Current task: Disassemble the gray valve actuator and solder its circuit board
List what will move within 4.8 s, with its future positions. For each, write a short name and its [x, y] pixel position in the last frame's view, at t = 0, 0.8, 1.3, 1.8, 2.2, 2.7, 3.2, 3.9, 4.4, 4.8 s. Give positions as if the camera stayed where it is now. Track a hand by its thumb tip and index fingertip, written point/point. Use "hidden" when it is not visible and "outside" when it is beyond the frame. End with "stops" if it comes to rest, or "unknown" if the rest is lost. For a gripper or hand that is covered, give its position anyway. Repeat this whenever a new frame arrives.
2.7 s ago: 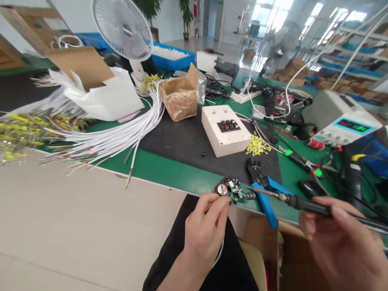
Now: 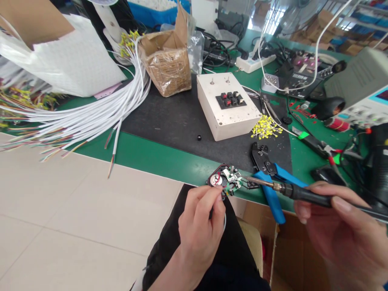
black soldering iron: [303, 194] [306, 195] [293, 192] [290, 189] [288, 188] [286, 176] [284, 173] [282, 168] [311, 166] [299, 161]
right hand: [335, 202]/[320, 190] [337, 204]/[322, 190] [322, 193]/[305, 186] [315, 184]/[299, 181] [311, 182]/[295, 180] [301, 164]/[287, 170] [295, 159]/[285, 168] [290, 155]/[278, 162] [354, 160]/[324, 159] [308, 194]/[313, 178]

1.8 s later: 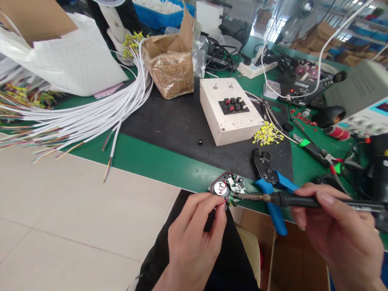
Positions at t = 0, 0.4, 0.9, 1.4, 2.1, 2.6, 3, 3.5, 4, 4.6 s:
black soldering iron: [294, 200] [292, 200] [291, 187] [288, 183] [285, 178] [317, 178] [305, 173] [281, 176] [297, 166] [294, 162]
left hand: [218, 206]/[225, 201] [217, 207]/[225, 202] [218, 206]/[225, 200] [218, 206]/[226, 201] [220, 204]/[225, 202] [216, 207]/[220, 205] [217, 208]/[223, 195] [215, 209]/[222, 204] [213, 211]/[220, 207] [216, 213]/[224, 208]
right hand: [320, 197]/[304, 193] [316, 194]/[299, 191] [306, 175]/[291, 181] [300, 170]/[289, 178] [294, 165]/[282, 172] [361, 175]/[330, 172] [314, 208]/[320, 192] [258, 206]/[267, 195] [267, 199]/[281, 189] [267, 194]/[279, 181]

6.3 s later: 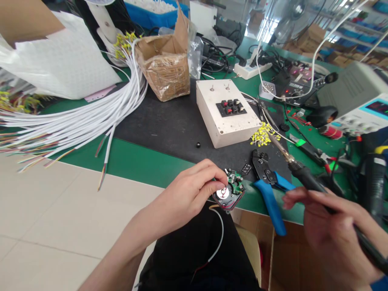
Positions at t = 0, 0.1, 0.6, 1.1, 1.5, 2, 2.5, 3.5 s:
black soldering iron: [306, 178] [310, 181] [299, 203] [286, 198] [284, 199] [283, 201] stops
right hand: [329, 214]/[316, 196] [349, 217]/[331, 191] [343, 204]/[319, 199] [316, 190]/[295, 190] [312, 191]/[291, 190] [312, 193]/[292, 194] [310, 196]/[292, 195] [311, 205]/[294, 200]

